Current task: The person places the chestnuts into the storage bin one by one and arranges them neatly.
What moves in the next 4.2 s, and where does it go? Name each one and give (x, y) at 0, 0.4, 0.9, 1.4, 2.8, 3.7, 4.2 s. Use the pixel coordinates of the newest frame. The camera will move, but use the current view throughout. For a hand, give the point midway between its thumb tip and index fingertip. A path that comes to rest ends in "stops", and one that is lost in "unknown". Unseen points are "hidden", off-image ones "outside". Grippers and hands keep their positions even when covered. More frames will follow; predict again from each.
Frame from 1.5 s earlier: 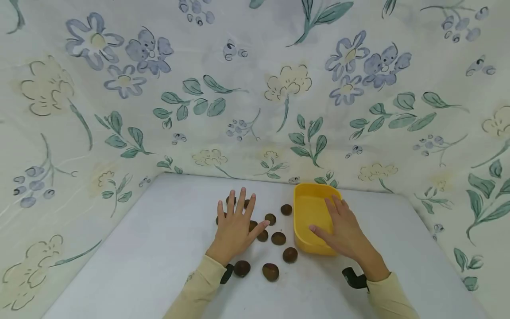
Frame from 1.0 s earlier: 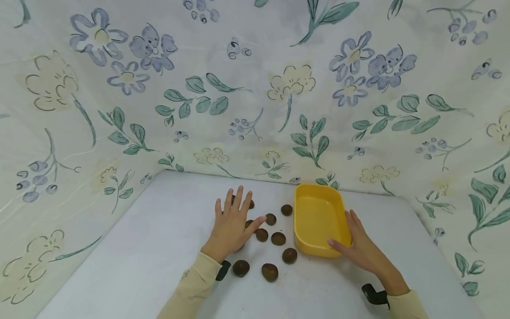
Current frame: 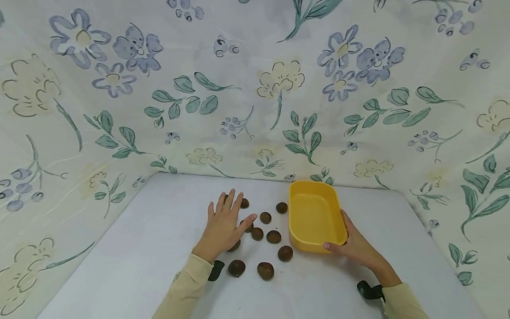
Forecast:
brown chestnut: hidden (212, 249) (212, 249) (212, 249) (211, 247) (230, 226) (251, 219)
left hand: (236, 204) (228, 200) (203, 214) (195, 239) (199, 246) (216, 225) (238, 219)

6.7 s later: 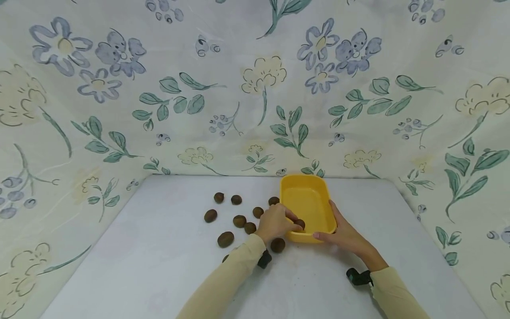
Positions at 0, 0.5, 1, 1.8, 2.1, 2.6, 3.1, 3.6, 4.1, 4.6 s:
left hand: (286, 223) (285, 227) (285, 227) (265, 203) (238, 201) (206, 207) (192, 204) (193, 209) (197, 213) (199, 215)

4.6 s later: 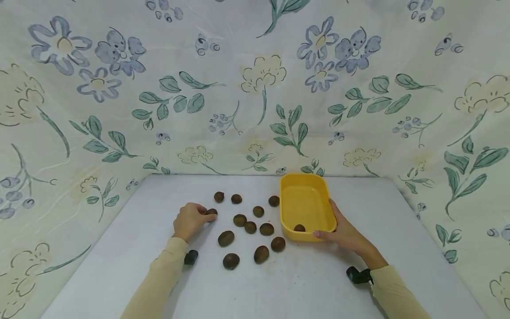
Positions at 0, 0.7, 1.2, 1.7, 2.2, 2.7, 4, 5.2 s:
brown chestnut: (212, 214) (213, 207) (227, 200) (247, 198) (270, 202) (288, 210) (297, 218) (296, 223)
left hand: (199, 215) (201, 207) (214, 200) (234, 200) (257, 203) (273, 210) (283, 217) (283, 221)

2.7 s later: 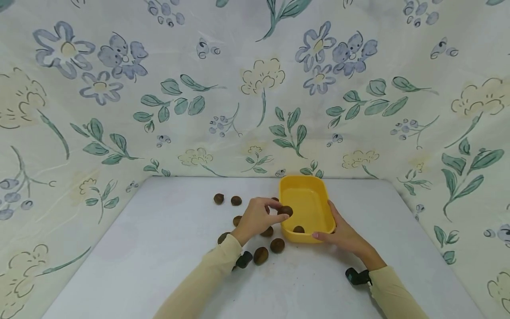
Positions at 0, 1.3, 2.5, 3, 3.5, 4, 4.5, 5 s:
brown chestnut: (286, 211) (295, 219) (295, 224) stops
left hand: (272, 211) (282, 218) (282, 222) (275, 205) (229, 204) (210, 222) (213, 234) (212, 238)

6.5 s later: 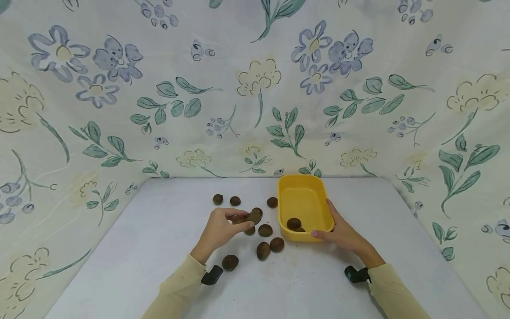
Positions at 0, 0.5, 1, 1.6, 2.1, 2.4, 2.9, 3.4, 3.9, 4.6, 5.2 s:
brown chestnut: (253, 219) (274, 214) (292, 215) (307, 215) (314, 220) (317, 225) (318, 229) stops
left hand: (238, 219) (259, 215) (276, 216) (292, 215) (299, 222) (301, 226) (301, 229) (300, 230) (300, 230) (301, 213) (252, 204)

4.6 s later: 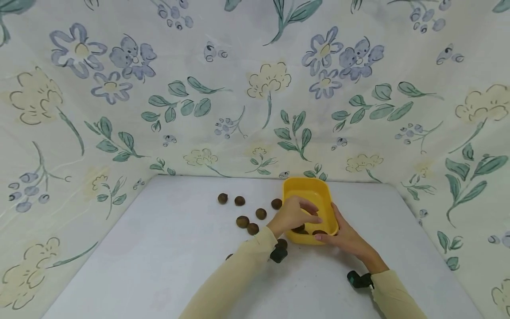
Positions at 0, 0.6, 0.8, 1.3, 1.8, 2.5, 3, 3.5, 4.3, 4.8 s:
brown chestnut: (229, 257) (229, 257) (229, 257) (229, 257) (229, 257) (233, 258) (236, 253) (252, 238) (278, 226) (299, 216)
left hand: (306, 215) (258, 204) (245, 210) (228, 232) (225, 252) (222, 260) (224, 255) (240, 239) (263, 226) (284, 216)

